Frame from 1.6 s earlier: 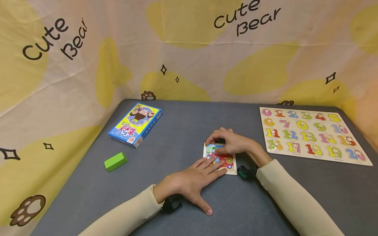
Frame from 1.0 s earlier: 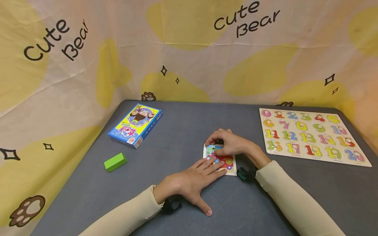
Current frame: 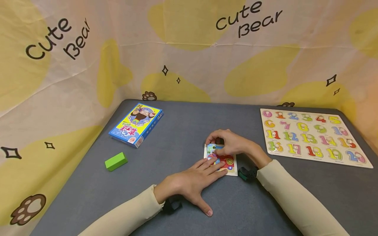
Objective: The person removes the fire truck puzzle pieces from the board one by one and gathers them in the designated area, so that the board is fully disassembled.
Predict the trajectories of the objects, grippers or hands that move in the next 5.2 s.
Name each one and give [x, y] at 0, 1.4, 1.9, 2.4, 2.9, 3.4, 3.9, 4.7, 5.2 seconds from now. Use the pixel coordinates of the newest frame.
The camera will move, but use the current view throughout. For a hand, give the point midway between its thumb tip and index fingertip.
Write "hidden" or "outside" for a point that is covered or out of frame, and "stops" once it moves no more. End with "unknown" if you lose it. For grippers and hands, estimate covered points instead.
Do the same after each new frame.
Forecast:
green and blue tree corner puzzle piece: [211, 148] [217, 130] [217, 124] [212, 118] [211, 115] stops
right hand: [209, 149] [217, 130] [217, 124] [212, 118] [211, 114] [212, 113] [214, 121] [218, 150] [219, 151]

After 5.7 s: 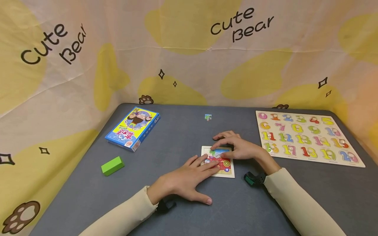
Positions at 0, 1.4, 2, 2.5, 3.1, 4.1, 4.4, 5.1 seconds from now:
blue edge puzzle piece with green tab: [217, 152] [217, 153] [217, 153] [216, 152] [217, 152] [217, 151] [219, 146] [221, 135]
right hand: [215, 153] [215, 153] [214, 153] [214, 154] [214, 153] [214, 151] [217, 146] [220, 135]

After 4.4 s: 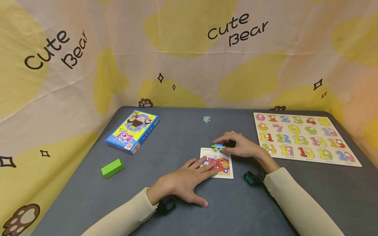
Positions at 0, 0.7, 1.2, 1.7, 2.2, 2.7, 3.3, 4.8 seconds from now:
blue edge puzzle piece with green tab: [218, 147] [219, 137] [220, 129] [219, 124] [219, 124] [219, 123] [219, 120] [219, 120]
right hand: [216, 147] [218, 137] [218, 128] [218, 124] [219, 124] [219, 123] [220, 120] [220, 118]

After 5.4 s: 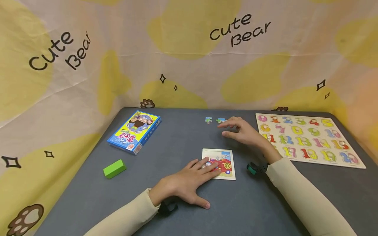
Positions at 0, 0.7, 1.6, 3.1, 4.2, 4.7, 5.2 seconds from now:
blue ladder corner puzzle piece: [226, 155] [226, 156] [227, 155] [230, 150] [236, 132] [235, 129] [235, 126]
right hand: [219, 131] [223, 159] [223, 160] [226, 151] [232, 132] [232, 129] [231, 125]

